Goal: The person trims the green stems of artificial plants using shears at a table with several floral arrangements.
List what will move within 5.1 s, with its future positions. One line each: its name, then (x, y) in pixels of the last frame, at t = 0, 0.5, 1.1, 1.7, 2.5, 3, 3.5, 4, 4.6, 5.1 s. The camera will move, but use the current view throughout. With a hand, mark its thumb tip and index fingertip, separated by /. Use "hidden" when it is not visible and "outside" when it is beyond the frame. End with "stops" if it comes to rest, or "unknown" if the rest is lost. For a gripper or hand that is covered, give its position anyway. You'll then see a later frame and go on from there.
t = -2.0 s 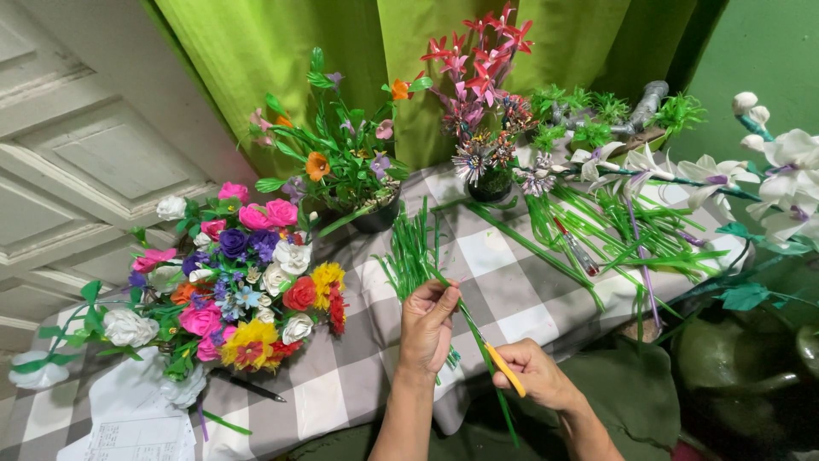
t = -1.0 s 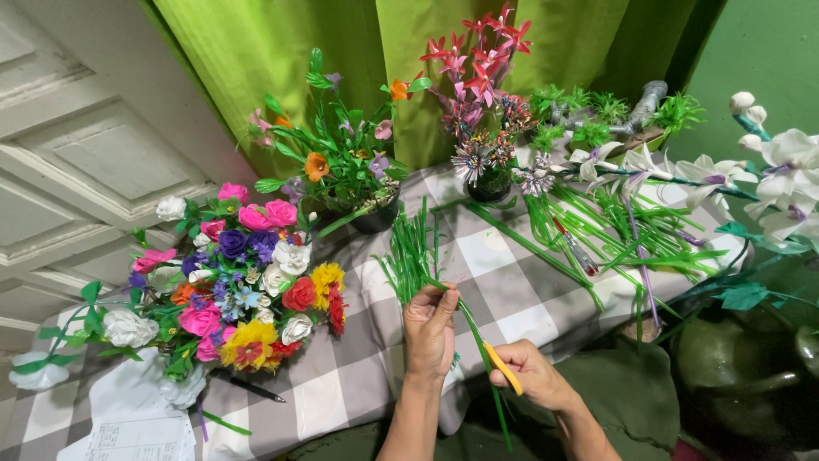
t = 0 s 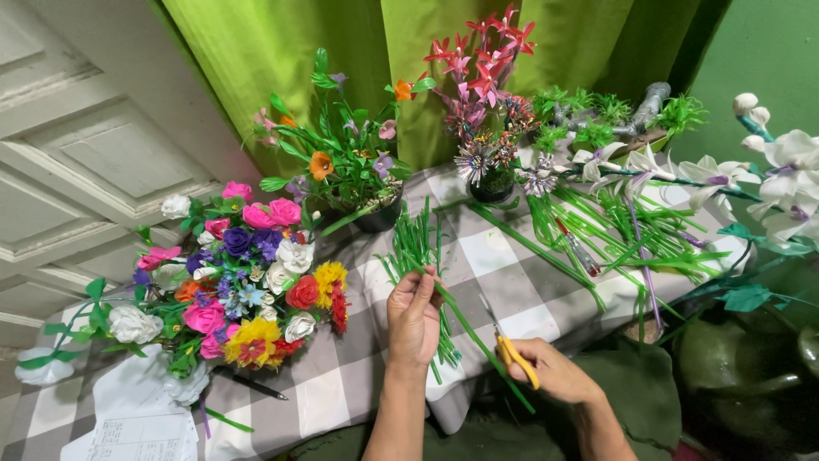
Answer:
yellow-handled scissors: (505, 343) (504, 314) (491, 312) (489, 341) (490, 339) (491, 346) stops
long green plastic stem strip: (479, 339) (479, 322) (478, 343) (470, 354) (472, 355) (472, 366) (476, 366) (480, 366) (484, 366) (487, 367)
left hand: (430, 278)/(429, 273) (447, 282)/(438, 278) (471, 304)/(463, 290) (472, 314)/(464, 306) (473, 313)/(466, 307) (463, 289)/(464, 274) (460, 286)/(457, 277) (457, 286)/(452, 276) (458, 288)/(452, 283) (458, 293)/(453, 283)
right hand: (511, 369)/(521, 374) (483, 331)/(481, 324) (471, 331)/(486, 343) (477, 366)/(499, 361) (479, 361)/(514, 358) (483, 370)/(516, 368) stops

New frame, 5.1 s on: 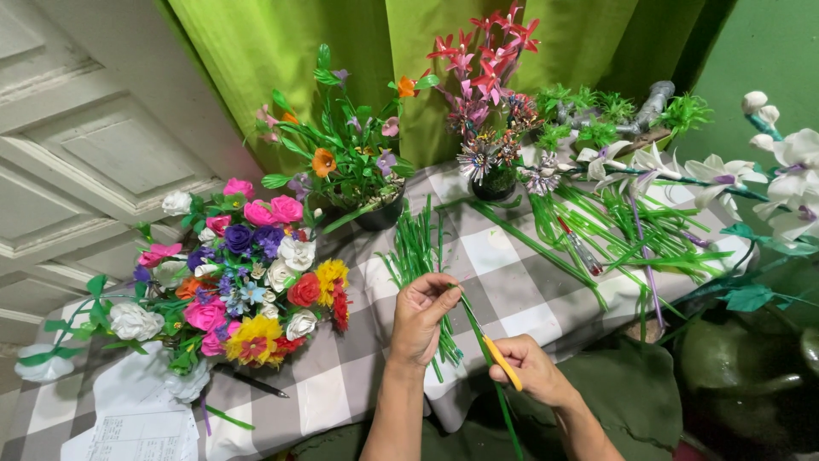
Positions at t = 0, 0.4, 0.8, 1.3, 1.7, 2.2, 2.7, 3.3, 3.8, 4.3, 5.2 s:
yellow-handled scissors: (493, 347) (491, 346) (490, 347) (488, 345) (490, 344) (569, 274) (544, 258) (566, 274) (547, 315) (547, 317) (505, 351)
long green plastic stem strip: (490, 366) (490, 365) (489, 365) (487, 367) (489, 365) (500, 308) (498, 283) stops
long green plastic stem strip: (527, 241) (527, 241) (527, 241) (527, 241) (527, 241) (527, 241) (527, 241) (528, 246) (482, 262) (498, 236) (470, 220)
left hand: (460, 292)/(456, 282) (458, 292)/(452, 283) (456, 293)/(449, 285) (457, 294)/(450, 286) (458, 292)/(451, 285) (441, 245)/(437, 240) (451, 223)/(444, 214) (503, 297)/(505, 283) (506, 306)/(503, 294) (497, 320)/(496, 298) (486, 329)/(478, 322)
right hand: (488, 371)/(513, 369) (485, 370)/(515, 370) (485, 371)/(513, 372) (483, 369)/(511, 372) (483, 367)/(510, 372) (560, 293)/(567, 280) (558, 270)/(562, 255) (568, 290)/(570, 277) (510, 324)/(516, 321) (505, 320)/(515, 316) (495, 375)/(521, 364)

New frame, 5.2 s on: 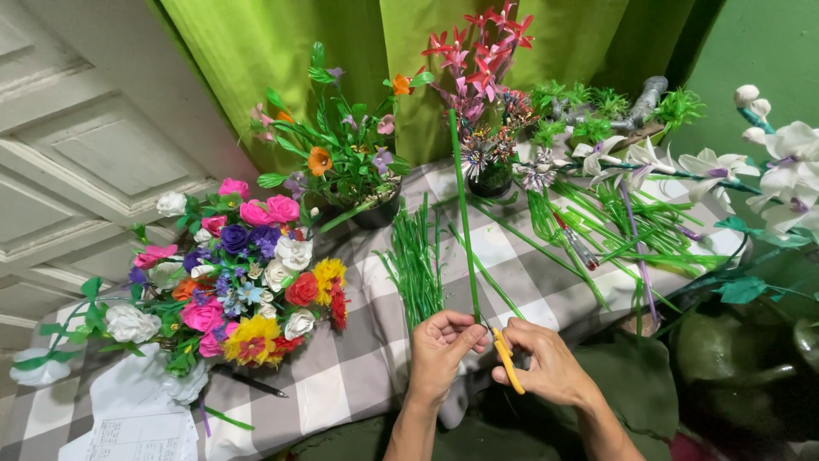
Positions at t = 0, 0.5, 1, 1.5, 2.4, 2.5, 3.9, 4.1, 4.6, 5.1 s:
long green plastic stem strip: (465, 220) (468, 219) (467, 217) (450, 229) (435, 234) (435, 234) (425, 248) (422, 251) (423, 253) (425, 244)
left hand: (482, 328)/(474, 321) (479, 329)/(472, 323) (477, 329)/(472, 323) (464, 303)/(460, 280) (463, 289)/(458, 287) (463, 291)/(459, 288) (464, 292)/(460, 292) (464, 291)/(458, 293) (465, 292)/(461, 295) (463, 296)/(465, 287)

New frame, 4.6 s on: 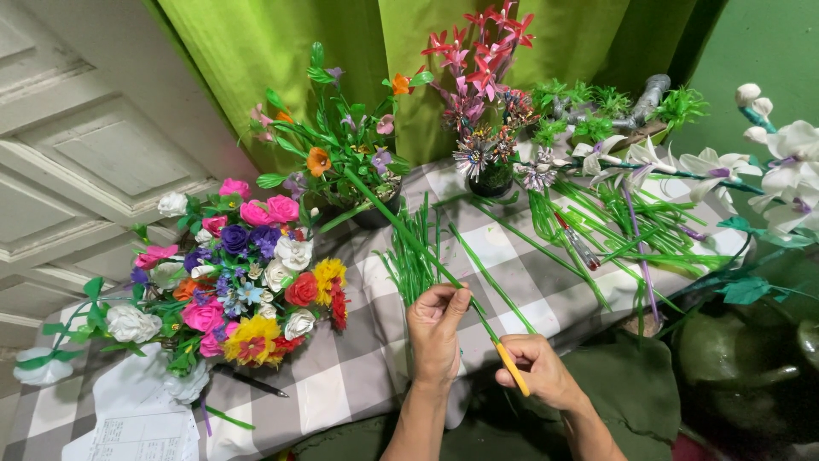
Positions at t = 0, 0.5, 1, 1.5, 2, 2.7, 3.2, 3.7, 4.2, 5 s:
long green plastic stem strip: (425, 252) (427, 244) (432, 237) (473, 259) (475, 260) (462, 275) (459, 277) (458, 278) (458, 278) (453, 285)
left hand: (467, 291)/(463, 295) (465, 296)/(468, 287) (461, 301)/(451, 284) (481, 326)/(471, 308) (480, 327)/(472, 313) (471, 292)/(468, 286) (466, 289)/(461, 285) (466, 291)/(460, 287) (468, 291)/(463, 288) (465, 296)/(459, 295)

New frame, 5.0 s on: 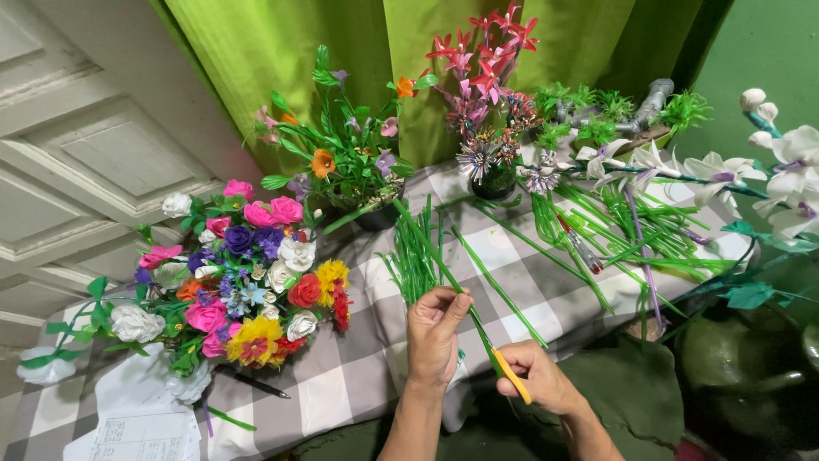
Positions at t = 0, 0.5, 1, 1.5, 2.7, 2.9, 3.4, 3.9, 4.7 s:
long green plastic stem strip: (457, 287) (455, 290) (453, 290) (455, 289) (478, 299) (477, 299) (477, 298) (471, 311) (467, 316)
left hand: (469, 298)/(463, 297) (466, 300)/(460, 296) (465, 300)/(460, 297) (464, 301)/(467, 294) (482, 326)/(474, 308) (482, 325)/(472, 309) (481, 323)/(472, 309) (464, 297)/(463, 275) (466, 293)/(458, 283)
right hand: (501, 386)/(522, 377) (493, 384)/(523, 378) (492, 382)/(520, 378) (494, 381)/(522, 377) (486, 369)/(511, 364) (486, 369)/(512, 366) (484, 366)/(512, 365) (485, 377)/(524, 369) (487, 383)/(521, 375)

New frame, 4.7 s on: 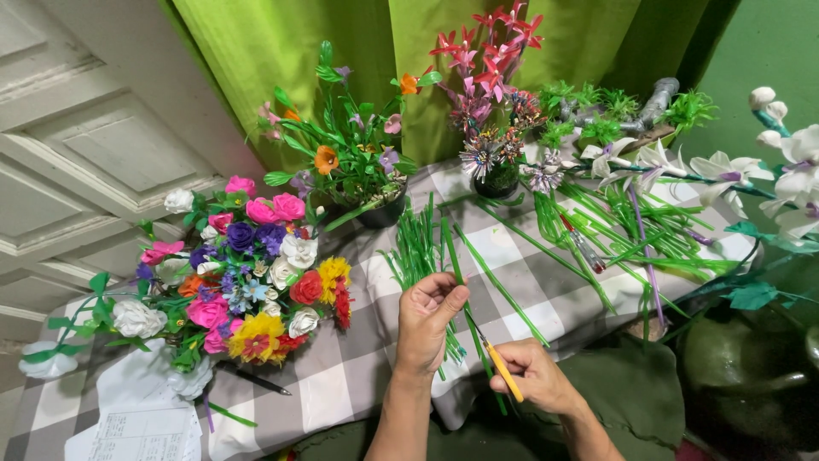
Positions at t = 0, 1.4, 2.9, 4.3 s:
long green plastic stem strip: (468, 315) (475, 318) (482, 327) (482, 325)

